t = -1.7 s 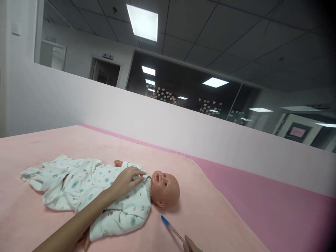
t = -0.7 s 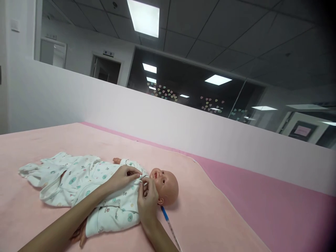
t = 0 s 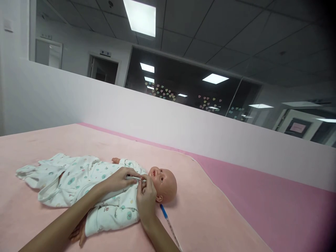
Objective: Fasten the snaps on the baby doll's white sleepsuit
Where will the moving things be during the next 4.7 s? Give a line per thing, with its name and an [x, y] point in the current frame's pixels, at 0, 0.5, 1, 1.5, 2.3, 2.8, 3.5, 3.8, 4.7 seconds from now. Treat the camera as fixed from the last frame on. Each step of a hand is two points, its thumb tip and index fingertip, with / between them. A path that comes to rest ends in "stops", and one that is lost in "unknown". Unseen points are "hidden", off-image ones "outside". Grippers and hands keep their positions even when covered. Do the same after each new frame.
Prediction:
left hand: [138, 180]/[145, 178] [136, 177]/[139, 180] [136, 174]/[139, 170] [135, 173]/[138, 172] [121, 185]/[125, 180] [122, 182]/[121, 178] [123, 181]/[124, 180] [124, 180]/[123, 180] [123, 179]/[125, 177]
right hand: [142, 181]/[139, 178] [142, 181]/[139, 183] [138, 183]/[135, 179] [140, 185]/[137, 183] [141, 182]/[138, 176] [128, 177]/[125, 175] [129, 179]/[125, 179] [129, 178]/[125, 180] [126, 180]/[125, 177]

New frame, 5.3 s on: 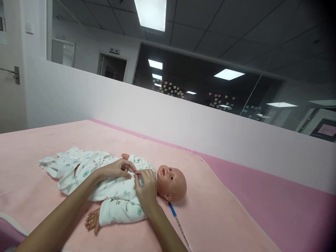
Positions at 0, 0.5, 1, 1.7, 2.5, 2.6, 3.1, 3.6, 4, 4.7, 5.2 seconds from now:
left hand: [132, 177]/[136, 174] [132, 178]/[135, 173] [131, 178]/[136, 170] [133, 180]/[136, 177] [120, 181]/[122, 177] [119, 181]/[121, 177] [119, 172]/[122, 171] [120, 168]/[123, 165] [117, 177]/[124, 165] [118, 177]/[122, 167] [116, 179]/[119, 169]
right hand: [138, 175]/[134, 176] [138, 176]/[134, 176] [137, 176]/[133, 177] [139, 176]/[135, 176] [132, 179]/[131, 177] [132, 180]/[132, 178] [119, 177]/[119, 173] [123, 172]/[122, 173] stops

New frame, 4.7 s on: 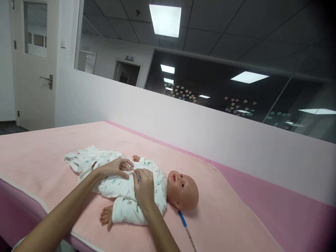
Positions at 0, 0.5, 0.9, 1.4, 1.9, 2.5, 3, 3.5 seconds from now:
left hand: [129, 178]/[133, 168] [128, 180]/[130, 171] [128, 180]/[129, 169] [129, 181]/[129, 170] [129, 182]/[129, 172] [130, 181]/[131, 175] stops

